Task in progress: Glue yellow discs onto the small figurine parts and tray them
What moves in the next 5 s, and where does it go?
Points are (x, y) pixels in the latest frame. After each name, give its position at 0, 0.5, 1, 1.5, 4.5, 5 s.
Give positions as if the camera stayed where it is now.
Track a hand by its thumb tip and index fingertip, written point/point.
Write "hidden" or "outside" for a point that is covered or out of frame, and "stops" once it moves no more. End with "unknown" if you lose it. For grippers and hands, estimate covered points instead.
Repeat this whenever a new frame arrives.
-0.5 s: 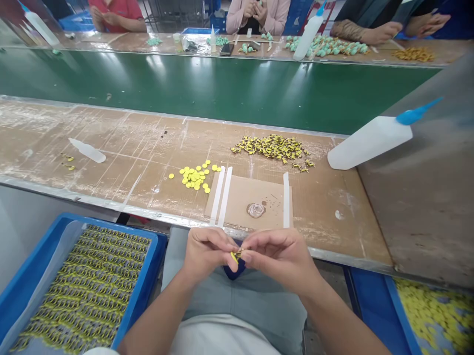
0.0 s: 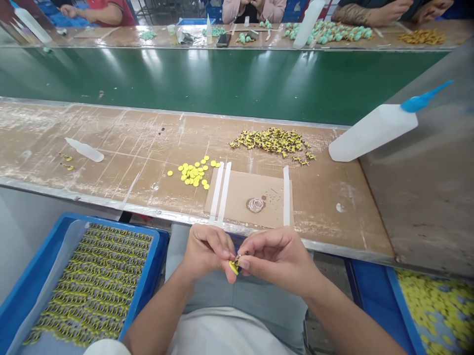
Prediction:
small yellow-and-black figurine with yellow disc base: (235, 265) (240, 264) (240, 269) (236, 242) hidden hidden
left hand: (233, 274)/(223, 259) (239, 277)/(228, 256) (238, 284)/(227, 263) (241, 262)/(226, 226) unknown
right hand: (239, 273)/(239, 260) (247, 269)/(244, 258) (246, 278)/(244, 265) (241, 242)/(241, 237) unknown

